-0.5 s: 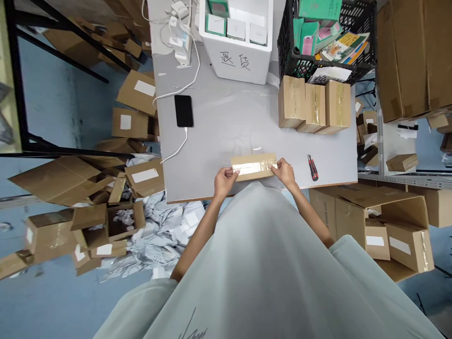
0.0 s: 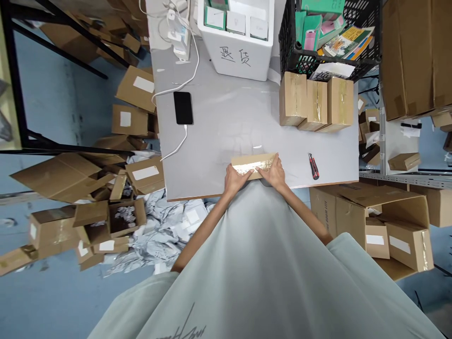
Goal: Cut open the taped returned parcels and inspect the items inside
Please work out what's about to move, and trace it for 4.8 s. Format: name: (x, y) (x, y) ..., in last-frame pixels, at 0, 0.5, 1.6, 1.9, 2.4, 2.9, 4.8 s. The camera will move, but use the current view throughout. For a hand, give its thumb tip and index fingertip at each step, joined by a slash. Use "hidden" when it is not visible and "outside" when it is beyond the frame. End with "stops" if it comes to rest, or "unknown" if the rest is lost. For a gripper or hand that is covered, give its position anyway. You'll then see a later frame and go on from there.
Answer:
small taped cardboard parcel with white label: (254, 166) (254, 168) (253, 159) (254, 161) (263, 160) (268, 159) (255, 161)
left hand: (252, 171)/(237, 165) (230, 170)/(235, 167) (240, 169)/(236, 163) (236, 163)/(234, 160) (235, 158)/(239, 163) (257, 159)/(255, 158) (237, 147)/(243, 149)
right hand: (257, 168)/(275, 153) (279, 164)/(275, 162) (270, 169)/(272, 164) (272, 158)/(273, 166) (287, 156)/(284, 158) (279, 160)/(279, 154) (270, 143)/(264, 148)

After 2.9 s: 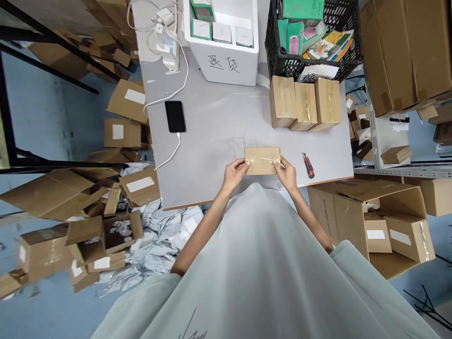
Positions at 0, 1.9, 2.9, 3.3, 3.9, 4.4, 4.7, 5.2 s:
small taped cardboard parcel with white label: (262, 160) (249, 163) (260, 170) (273, 171) (246, 168) stops
left hand: (250, 161)/(249, 160) (230, 150)/(237, 152) (232, 164)/(235, 167) (258, 169)/(258, 171) (228, 170)/(227, 170) (228, 170)/(220, 165) (243, 149)/(234, 141) (277, 111)/(266, 108)
right hand: (272, 160)/(272, 154) (262, 144)/(257, 150) (276, 167)/(279, 169) (290, 168)/(288, 162) (265, 164)/(262, 159) (266, 161)/(266, 157) (293, 141)/(295, 138) (313, 114)/(327, 113)

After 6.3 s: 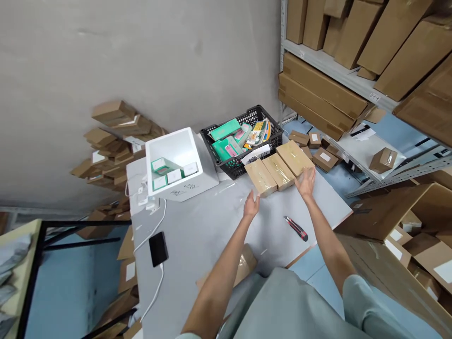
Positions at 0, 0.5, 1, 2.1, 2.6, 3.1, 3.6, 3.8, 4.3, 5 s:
small taped cardboard parcel with white label: (242, 266) (242, 266) (241, 265) (243, 261) (243, 259) (246, 257) (244, 258) (244, 258) (247, 260) (242, 262)
red and black utility knife: (297, 228) (283, 229) (223, 280) (204, 306) (202, 305) (243, 270) (260, 254) (262, 253) (270, 251) (292, 250)
left hand: (259, 195)/(254, 191) (213, 291)/(196, 284) (217, 298)/(211, 274) (218, 302)/(211, 275) (219, 300)/(211, 274) (224, 295)/(215, 271) unknown
right hand: (292, 178)/(305, 170) (285, 232)/(286, 228) (232, 279)/(234, 268) (213, 299)/(217, 295) (213, 294)/(217, 295) (252, 260)/(250, 263) (267, 247)/(265, 250) (270, 245)/(266, 247) (278, 243)/(274, 245) (296, 250)/(293, 245)

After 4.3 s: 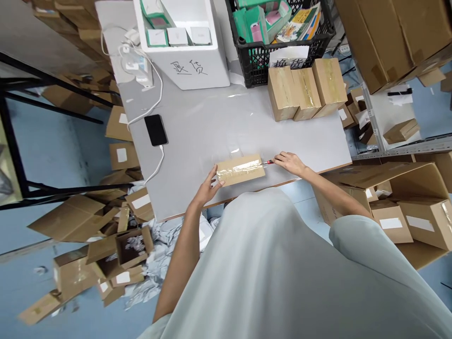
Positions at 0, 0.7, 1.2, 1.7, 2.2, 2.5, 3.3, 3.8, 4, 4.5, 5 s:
small taped cardboard parcel with white label: (240, 169) (237, 168) (258, 155) (253, 158) (254, 157) (255, 158) (259, 157) (258, 159) (259, 160) stops
red and black utility knife: (270, 162) (290, 167) (287, 163) (264, 165) (251, 170) (247, 171) (241, 170) (244, 173) (247, 176) (258, 184) (266, 182)
left hand: (224, 181)/(215, 164) (261, 179)/(258, 149) (258, 175)/(235, 144) (238, 159)/(235, 157) (239, 160)/(236, 157) (238, 161)/(236, 157) (239, 162)/(239, 158) (238, 162)/(239, 158) (238, 162)/(240, 159) (239, 162)/(241, 158) (248, 166)/(248, 161)
right hand: (278, 160)/(272, 162) (292, 170)/(290, 166) (282, 168)/(285, 159) (262, 172)/(262, 162) (253, 176)/(250, 165) (250, 177)/(248, 166) (244, 179)/(244, 172) (251, 185)/(249, 176) (254, 187)/(250, 177) (268, 195)/(262, 182) (272, 190)/(268, 179)

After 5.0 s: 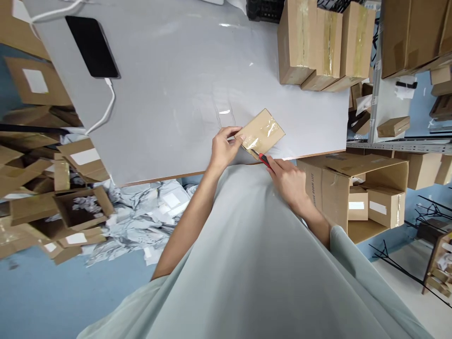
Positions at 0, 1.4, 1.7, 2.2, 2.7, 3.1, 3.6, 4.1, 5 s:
red and black utility knife: (264, 160) (266, 162) (257, 155) (253, 154) (276, 156) (287, 136) (280, 125) (278, 123) (286, 132)
left hand: (244, 137)/(243, 131) (246, 133)/(241, 130) (246, 133)/(241, 129) (246, 133)/(242, 130) (247, 134)/(244, 125) (277, 144)/(276, 125) (275, 143)/(274, 123) (275, 143)/(274, 123) (276, 146)/(276, 127)
right hand: (270, 170)/(266, 157) (272, 172)/(265, 158) (270, 168)/(259, 154) (266, 169)/(257, 155) (283, 168)/(278, 153) (291, 146)/(290, 130) (286, 137)/(281, 118) (286, 138)/(280, 118) (295, 146)/(288, 131)

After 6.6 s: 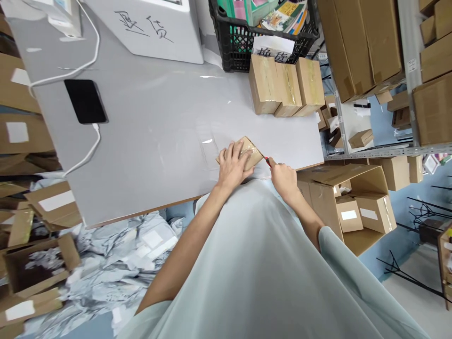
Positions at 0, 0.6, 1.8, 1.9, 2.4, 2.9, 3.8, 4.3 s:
small taped cardboard parcel with white label: (243, 154) (247, 153) (231, 157) (231, 157) (226, 163) (215, 170) (222, 170) (220, 174)
red and black utility knife: (268, 162) (284, 153) (259, 154) (259, 155) (256, 156) (205, 170) hidden hidden
left hand: (252, 167)/(252, 152) (241, 170)/(231, 141) (215, 173)/(213, 169) (215, 173)/(213, 169) (206, 180)/(203, 179) (194, 179)/(192, 181) stops
right hand: (273, 169)/(270, 160) (281, 158)/(282, 154) (258, 158)/(259, 158) (258, 158)/(259, 158) (253, 159)/(255, 159) (212, 173)/(214, 172) (196, 180)/(193, 182) (229, 179)/(228, 178)

